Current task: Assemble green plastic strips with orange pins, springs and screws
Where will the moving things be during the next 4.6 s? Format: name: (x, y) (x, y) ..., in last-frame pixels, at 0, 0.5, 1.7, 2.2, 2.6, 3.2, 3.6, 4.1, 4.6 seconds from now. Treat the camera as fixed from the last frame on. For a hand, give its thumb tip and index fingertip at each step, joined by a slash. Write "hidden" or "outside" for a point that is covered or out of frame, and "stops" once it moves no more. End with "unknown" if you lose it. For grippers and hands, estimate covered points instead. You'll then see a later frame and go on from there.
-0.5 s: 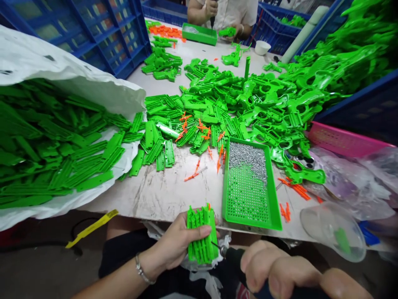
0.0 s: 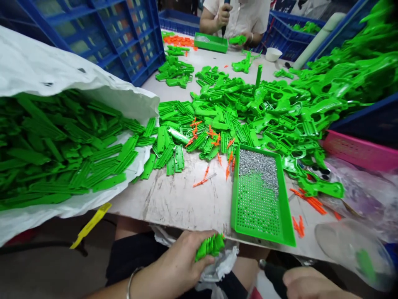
dark blue electric screwdriver: hidden hidden hidden hidden (296, 254) (296, 254) (313, 262) (342, 275) (377, 291)
bunch of green plastic strips: (210, 247) (178, 233) (164, 222) (152, 215) (160, 220) (165, 222) (167, 220) (182, 223) (213, 244)
orange pin with spring: (201, 182) (201, 182) (177, 205) (166, 199) (173, 204) (177, 201) (176, 199) (189, 200) (219, 216)
green plastic cover strip: (170, 164) (170, 164) (170, 164) (187, 176) (205, 208) (177, 217) (181, 215) (193, 221) (221, 245)
left hand: (212, 260)/(215, 234) (185, 223)/(193, 205) (172, 212)/(178, 199) (159, 204)/(162, 197) (167, 210)/(170, 203) (175, 217)/(179, 208) (176, 212)/(178, 201) (188, 215)/(191, 205) (225, 233)/(226, 228)

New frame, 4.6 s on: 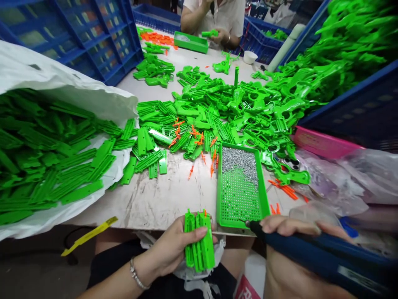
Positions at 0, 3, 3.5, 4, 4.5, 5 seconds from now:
dark blue electric screwdriver: (323, 257) hidden hidden (256, 233) stops
bunch of green plastic strips: (198, 242) (199, 240) (196, 243) (166, 238) (151, 223) (151, 225)
orange pin with spring: (205, 213) (206, 211) (207, 234) hidden hidden hidden
orange pin with spring: (191, 171) (191, 171) (191, 171) (191, 171) (172, 195) (167, 203)
green plastic cover strip: (207, 242) (207, 238) (199, 241) hidden hidden hidden
left hand: (209, 229)/(210, 225) (211, 233)/(211, 224) (199, 253)/(204, 231) (176, 232)/(186, 211) (159, 211)/(165, 197) (166, 217)/(168, 202)

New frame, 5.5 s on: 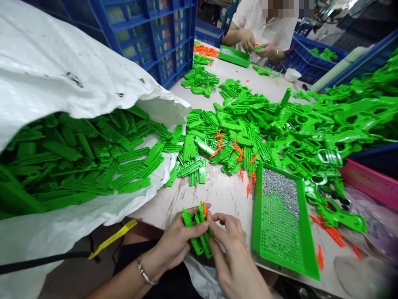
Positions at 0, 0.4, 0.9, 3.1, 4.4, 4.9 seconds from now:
dark blue electric screwdriver: (359, 294) (359, 294) (359, 294) outside hidden hidden
bunch of green plastic strips: (197, 233) (182, 228) (188, 231) (249, 273) (252, 276) (252, 282)
orange pin with spring: (205, 210) (192, 207) (195, 211) (252, 238) (256, 243) (258, 251)
green plastic cover strip: hidden hidden (218, 192) (257, 276) (260, 277) (258, 286)
left hand: (210, 225)/(210, 214) (189, 212)/(190, 205) (194, 216)/(195, 211) (263, 263)/(261, 248) (268, 268)/(263, 261) (270, 277)/(261, 272)
right hand: (215, 238)/(203, 217) (190, 178)/(188, 165) (215, 193)/(217, 182) outside unknown

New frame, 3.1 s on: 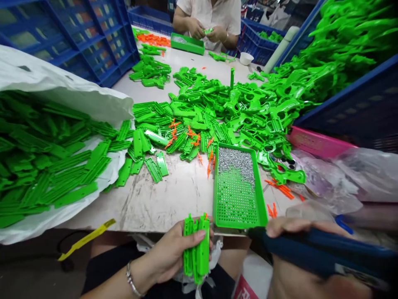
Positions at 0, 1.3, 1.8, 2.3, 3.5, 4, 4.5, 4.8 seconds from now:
dark blue electric screwdriver: (323, 253) hidden hidden (301, 239) hidden hidden hidden (284, 235)
bunch of green plastic strips: (196, 248) (198, 250) (198, 255) (197, 247) (195, 243) (195, 245) (174, 249) (164, 245)
orange pin with spring: (205, 216) (208, 219) (210, 225) (207, 216) (201, 210) (206, 230) hidden hidden
green plastic cover strip: (203, 248) (205, 248) (204, 256) (204, 246) (202, 239) (200, 242) hidden hidden
left hand: (207, 234)/(212, 222) (210, 237)/(213, 233) (212, 245)/(212, 243) (207, 230)/(211, 224) (205, 225)/(208, 224) (203, 252)/(206, 233) (184, 228)/(192, 213) (174, 228)/(183, 213)

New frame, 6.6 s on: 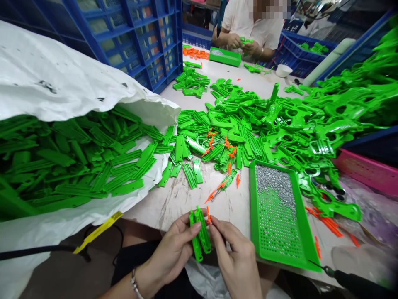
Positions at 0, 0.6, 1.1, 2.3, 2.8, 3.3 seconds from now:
dark blue electric screwdriver: (362, 286) (362, 286) (362, 286) (362, 286) outside outside
bunch of green plastic strips: (200, 234) (191, 233) (181, 225) (191, 228) (212, 236) (249, 276)
orange pin with spring: (208, 216) (194, 215) (183, 209) (188, 205) (212, 208) (252, 241)
green plastic cover strip: (198, 172) (198, 172) (195, 174) (195, 228) (214, 235) (250, 275)
left hand: (204, 224)/(205, 213) (194, 219)/(199, 209) (181, 213)/(183, 206) (195, 220)/(196, 210) (218, 224)/(218, 216) (256, 261)/(263, 256)
right hand: (214, 232)/(206, 219) (202, 219)/(194, 221) (200, 180)/(199, 174) (203, 242)/(206, 223) unknown

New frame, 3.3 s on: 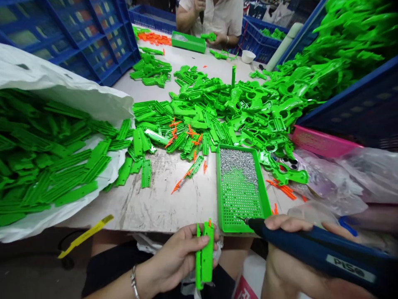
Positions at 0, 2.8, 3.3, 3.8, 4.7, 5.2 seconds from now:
dark blue electric screwdriver: (323, 252) hidden hidden (265, 239) stops
bunch of green plastic strips: (204, 255) (204, 243) (200, 250) (151, 241) (137, 225) (139, 223)
orange pin with spring: (210, 223) (204, 214) hidden hidden hidden hidden
orange pin with spring: (177, 186) (177, 186) (177, 186) (177, 186) (174, 194) (197, 175)
green plastic cover strip: (208, 253) (207, 236) (205, 246) hidden hidden hidden
left hand: (212, 239)/(218, 234) (212, 232)/(213, 219) (198, 262)/(204, 227) (156, 221)/(169, 208) (136, 217)/(146, 205) (138, 218)/(145, 203)

